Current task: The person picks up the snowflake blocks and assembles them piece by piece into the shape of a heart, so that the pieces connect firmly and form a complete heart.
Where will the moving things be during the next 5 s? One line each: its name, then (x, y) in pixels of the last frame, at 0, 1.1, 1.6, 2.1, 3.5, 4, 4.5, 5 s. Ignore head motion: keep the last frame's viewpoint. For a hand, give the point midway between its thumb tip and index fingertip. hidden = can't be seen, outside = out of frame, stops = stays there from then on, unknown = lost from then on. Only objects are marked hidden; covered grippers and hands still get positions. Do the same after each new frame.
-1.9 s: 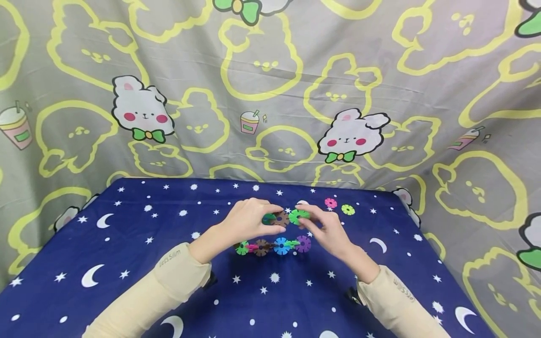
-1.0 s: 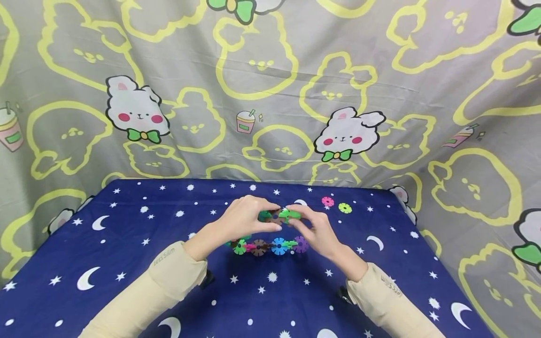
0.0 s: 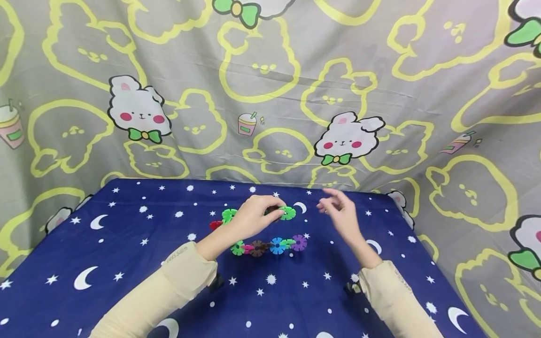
green snowflake block: (287, 213) (284, 216) (285, 216) (284, 215) (284, 214) (282, 220) stops
yellow snowflake block: hidden hidden (342, 222) (320, 210) (296, 215) (295, 220) (296, 222) (294, 225)
left hand: (286, 214) (283, 216) (283, 217) (282, 215) (284, 213) (298, 222) (298, 226) (298, 230)

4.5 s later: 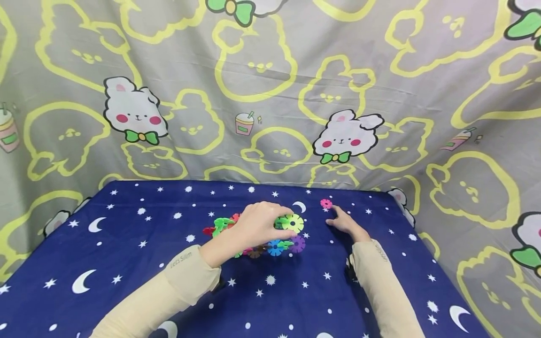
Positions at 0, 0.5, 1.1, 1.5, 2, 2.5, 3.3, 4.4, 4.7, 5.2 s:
multicolored snowflake block assembly: (256, 237) (256, 236) (255, 237) (253, 238) (252, 238) (252, 238) (256, 238) (290, 136) (288, 136) (276, 135)
green snowflake block: (281, 223) (280, 225) (279, 224) (276, 224) (274, 219) (273, 219) hidden (339, 171) (333, 172) (314, 176)
yellow snowflake block: (293, 223) (292, 227) (291, 227) (288, 226) (285, 220) (285, 220) (288, 221) (342, 186) (336, 189) (314, 192)
pink snowflake block: (326, 204) (325, 202) (327, 215) (324, 225) (309, 216) (293, 231) (302, 231) (355, 229) (349, 236) (305, 233)
left hand: (296, 227) (296, 231) (294, 231) (291, 233) (289, 223) (289, 224) (297, 223) (281, 195) (280, 196) (268, 188)
right hand: (329, 213) (326, 214) (327, 220) (328, 230) (313, 211) (299, 221) (298, 225) (341, 188) (334, 191) (315, 194)

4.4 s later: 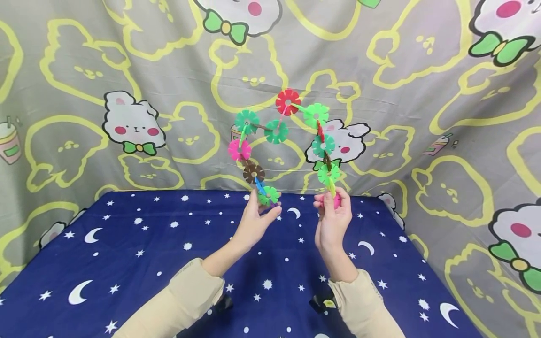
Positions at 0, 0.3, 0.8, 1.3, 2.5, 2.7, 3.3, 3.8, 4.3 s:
multicolored snowflake block assembly: (283, 143) (282, 142) (271, 142) (274, 147) (290, 147) (291, 145) (283, 145) (274, 141) (289, 141)
green snowflake block: (329, 174) (324, 174) (306, 179) (297, 192) (302, 194) (304, 193) (303, 188) stops
yellow snowflake block: (332, 188) (327, 190) (307, 193) (293, 206) (294, 208) (295, 206) (295, 203) (292, 199) (293, 197)
pink snowflake block: (334, 200) (328, 203) (303, 208) (286, 219) (283, 217) (284, 215) (286, 213) (283, 207) (282, 206)
left hand: (276, 198) (275, 198) (264, 191) (268, 193) (267, 194) (268, 193) (267, 193) (264, 190) (265, 181)
right hand: (331, 190) (325, 192) (308, 196) (278, 215) (287, 215) (290, 211) stops

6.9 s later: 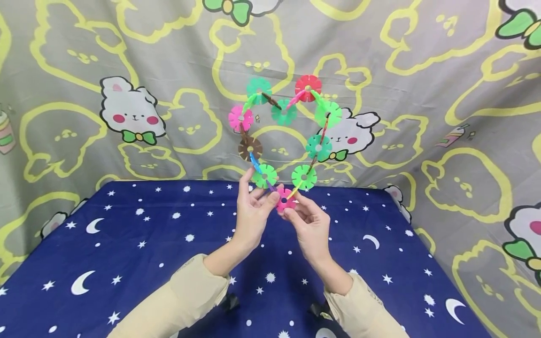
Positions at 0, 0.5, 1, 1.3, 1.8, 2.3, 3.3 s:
multicolored snowflake block assembly: (284, 137) (271, 142) (276, 154) (274, 165) (275, 182) (275, 201) (269, 212)
green snowflake block: (303, 177) (292, 175) (295, 185) (291, 190) (290, 200) (287, 215) (282, 226)
yellow snowflake block: (294, 191) (284, 188) (287, 198) (284, 202) (284, 209) (283, 222) (277, 231)
pink snowflake block: (284, 200) (276, 198) (278, 207) (276, 210) (276, 216) (276, 228) (272, 237)
left hand: (269, 176) (260, 178) (262, 186) (259, 186) (265, 193) (264, 210) (258, 222)
right hand: (288, 199) (289, 197) (293, 191) (289, 193) (289, 198) (286, 213) (281, 223)

